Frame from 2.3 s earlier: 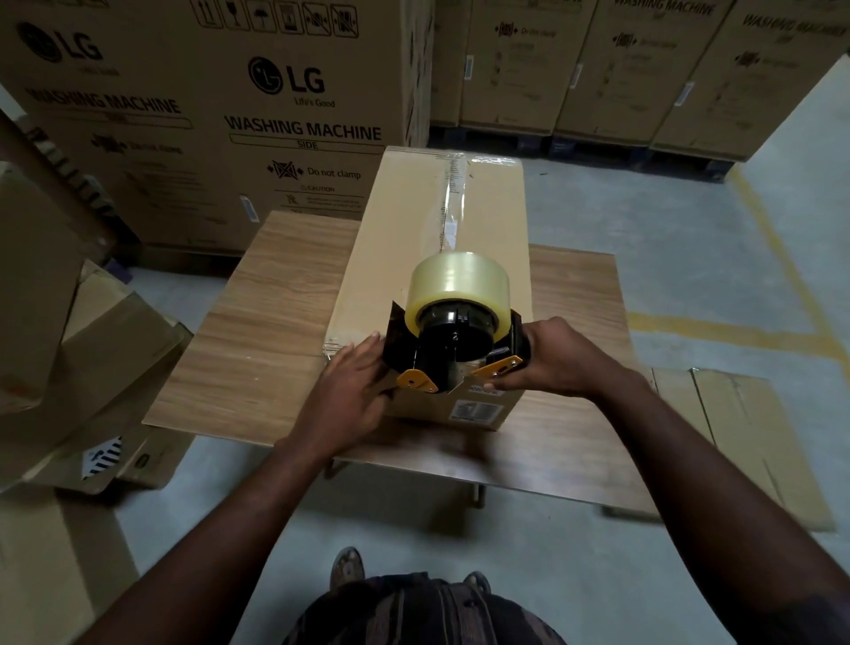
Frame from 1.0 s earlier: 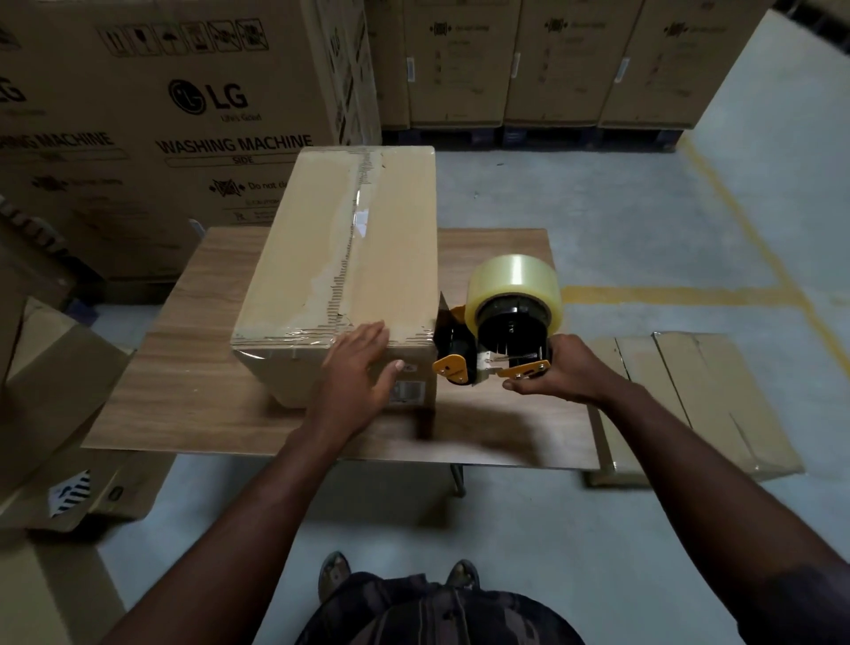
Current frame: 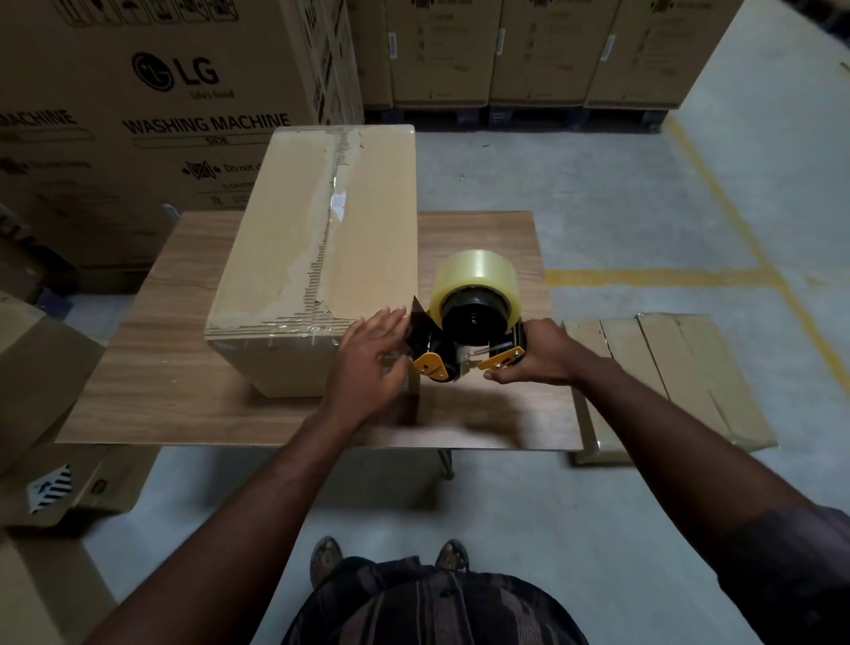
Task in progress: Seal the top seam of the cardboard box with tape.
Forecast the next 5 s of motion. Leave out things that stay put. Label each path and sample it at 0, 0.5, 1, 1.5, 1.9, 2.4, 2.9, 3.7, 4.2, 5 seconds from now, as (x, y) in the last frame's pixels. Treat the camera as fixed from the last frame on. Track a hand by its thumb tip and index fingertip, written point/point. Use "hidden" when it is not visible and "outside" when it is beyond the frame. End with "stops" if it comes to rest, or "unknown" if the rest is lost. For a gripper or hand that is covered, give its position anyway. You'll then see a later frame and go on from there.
orange and black tape dispenser: (471, 322) (478, 366) (508, 339) (504, 331) (511, 324) stops
left hand: (404, 355)/(403, 313) (420, 347)/(408, 316) (432, 345)/(404, 324) (421, 343)/(405, 321) (393, 347)/(405, 319) (377, 333)/(378, 320) (371, 346)/(373, 321) (305, 350)/(306, 322) (287, 351)/(290, 323) (226, 353)/(203, 336)
right hand: (488, 376)/(499, 366) (493, 415)/(515, 418) (473, 349)/(479, 365) (460, 349)/(483, 370) (407, 327)/(401, 297) (414, 351)/(403, 306) (396, 341)/(392, 318) (379, 343)/(362, 331) (327, 349)/(322, 324) (218, 337)/(237, 327)

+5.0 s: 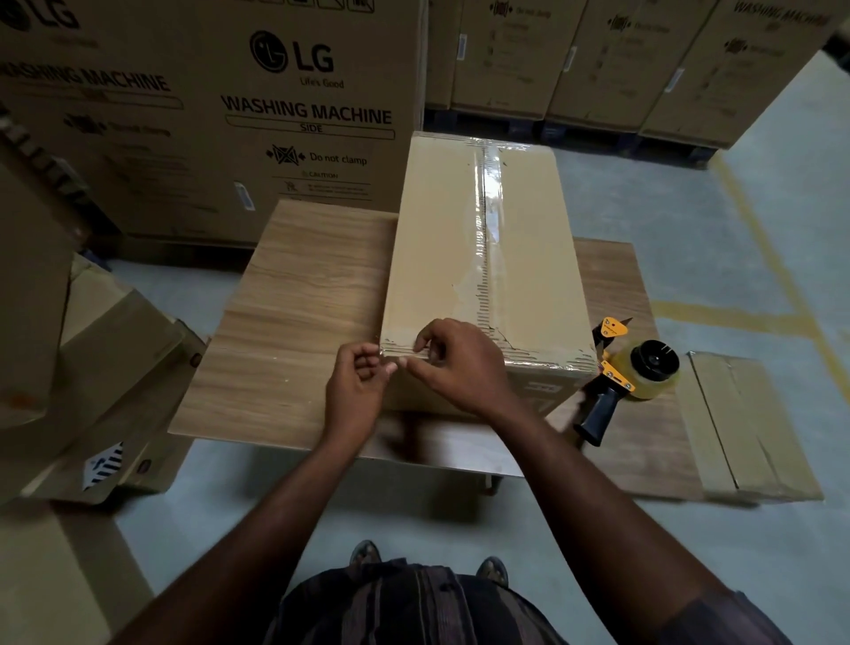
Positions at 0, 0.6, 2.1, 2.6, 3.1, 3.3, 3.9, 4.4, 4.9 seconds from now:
cardboard box with white label scrap: (486, 262) (486, 262) (482, 264) (481, 260) (484, 259) (481, 258) (506, 249) (562, 343) (753, 480)
left hand: (392, 370)/(376, 351) (371, 377)/(376, 369) (427, 231)/(398, 213) (432, 195)/(410, 188) (428, 210)/(424, 208) (429, 212)/(427, 208) (439, 181)/(441, 176) (486, 280)/(487, 267) (705, 426)/(692, 399)
right hand: (405, 357)/(420, 348) (401, 366)/(402, 346) (530, 235)/(562, 230) (533, 203)/(568, 193) (546, 224)/(555, 230) (544, 226)/(548, 229) (584, 185)/(573, 199) (670, 273)/(654, 278) outside/(846, 399)

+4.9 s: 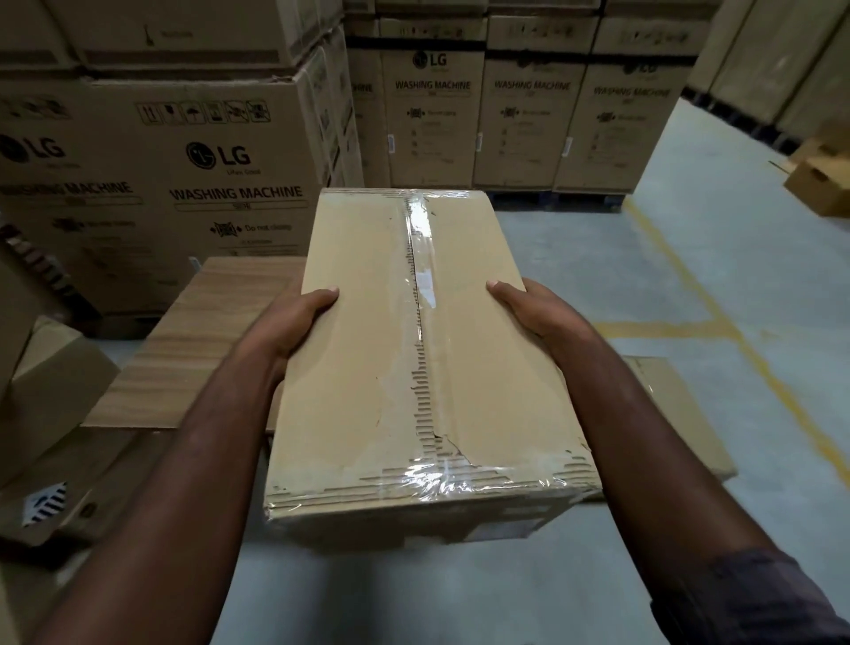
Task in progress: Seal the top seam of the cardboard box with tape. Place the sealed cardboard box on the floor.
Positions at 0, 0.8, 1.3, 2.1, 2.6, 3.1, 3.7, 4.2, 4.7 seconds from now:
cardboard box with white label scrap: (425, 348) (703, 368) (661, 333) (604, 379) (590, 382) (602, 381) (609, 387) stops
left hand: (338, 293)/(346, 286) (662, 334)/(627, 314) (630, 313)/(602, 296) (588, 364)/(561, 356) (573, 371)/(551, 364) (585, 372)/(561, 363) (594, 389)/(569, 384) (647, 378)/(617, 372) (627, 403)/(593, 384)
right hand: (490, 282)/(486, 291) (778, 321)/(758, 321) (711, 304)/(703, 301) (635, 364)/(636, 362) (619, 372)/(627, 367) (633, 372)/(641, 366) (633, 379)/(648, 379) (649, 374)/(645, 368) (637, 381)/(630, 370)

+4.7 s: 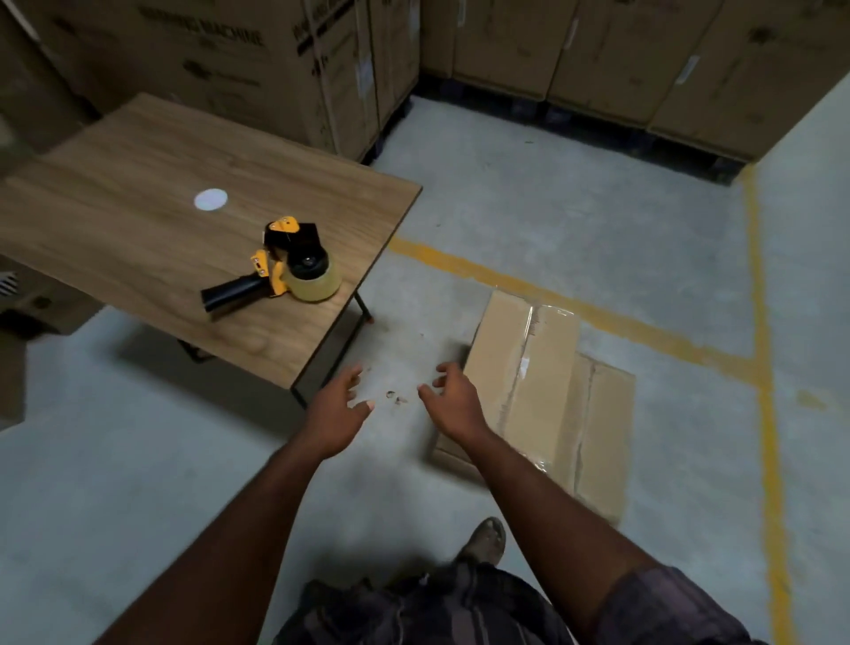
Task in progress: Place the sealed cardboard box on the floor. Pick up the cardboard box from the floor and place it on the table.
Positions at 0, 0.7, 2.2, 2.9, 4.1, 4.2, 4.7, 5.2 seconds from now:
left hand: (370, 403)/(358, 368) outside outside outside outside outside outside outside
right hand: (419, 386)/(437, 371) (24, 410)/(66, 388) outside outside outside outside outside outside

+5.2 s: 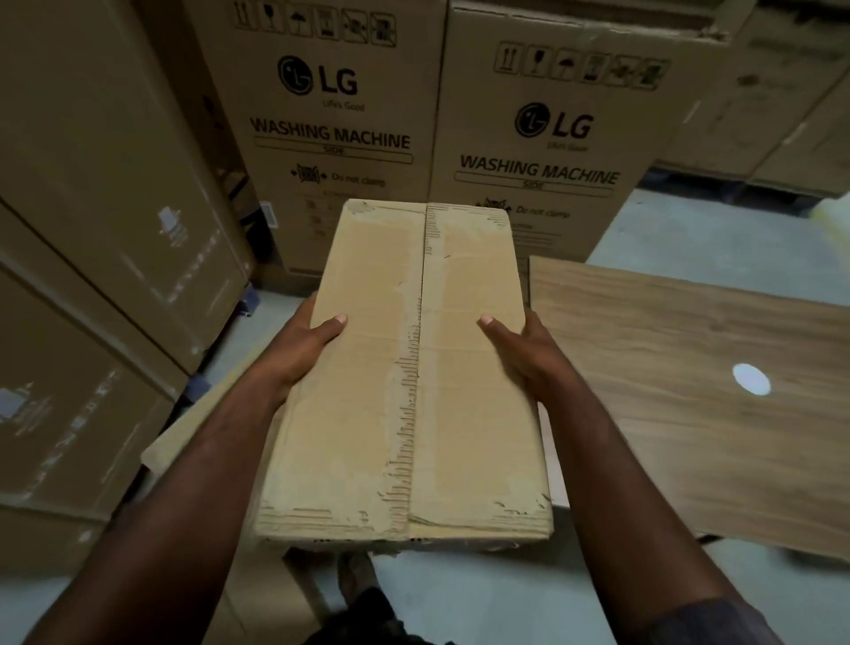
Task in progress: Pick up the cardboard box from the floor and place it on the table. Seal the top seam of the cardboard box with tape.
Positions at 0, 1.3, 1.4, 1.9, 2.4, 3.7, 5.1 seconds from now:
cardboard box with scuffed flaps: (413, 362) (696, 369) (701, 367) (782, 369) outside (816, 369) (827, 357)
left hand: (345, 315)/(339, 293) (665, 327)/(638, 297) (673, 322)/(647, 293) (763, 334)/(723, 304) outside/(806, 357) outside/(818, 390) (746, 353)/(749, 339)
right hand: (479, 319)/(491, 307) (783, 340)/(780, 334) (784, 341)/(780, 333) outside outside outside outside

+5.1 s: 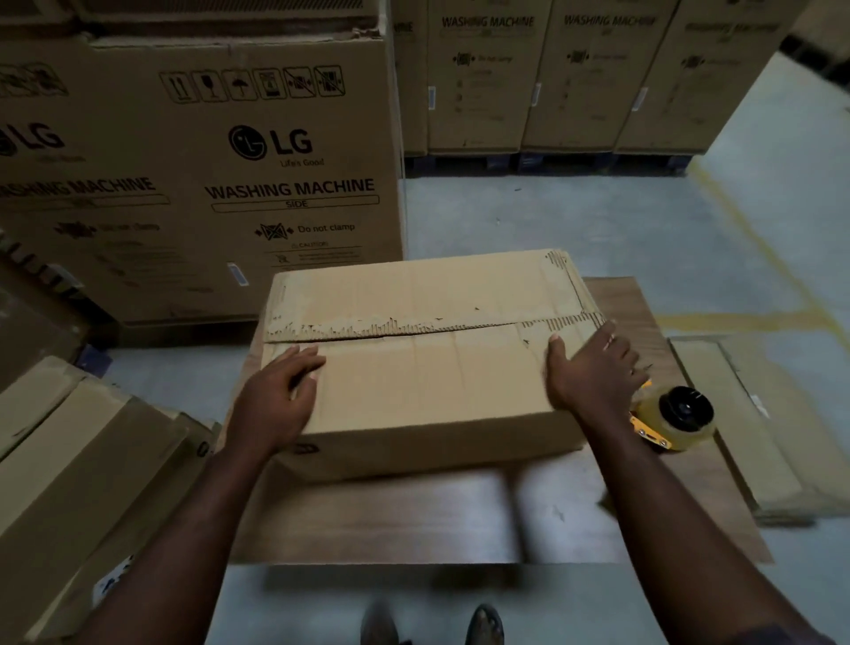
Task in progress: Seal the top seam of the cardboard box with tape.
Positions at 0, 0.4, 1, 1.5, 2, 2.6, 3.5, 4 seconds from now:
orange and black tape dispenser: (667, 419) (667, 419) (667, 419) (647, 418) (649, 415) (746, 292) (379, 264) (318, 273)
left hand: (312, 377)/(324, 359) (314, 364)/(327, 348) (548, 433)/(566, 427) (639, 444)/(633, 437) (649, 438)/(637, 436) (680, 314)/(705, 334) (327, 329)/(331, 324) (242, 315)/(248, 319)
right hand: (559, 338)/(616, 327) (562, 338)/(621, 330) (595, 362)/(610, 362) (668, 441)/(668, 456) (643, 411)/(625, 437) (770, 322)/(736, 346) (376, 316)/(402, 290) (311, 308)/(341, 287)

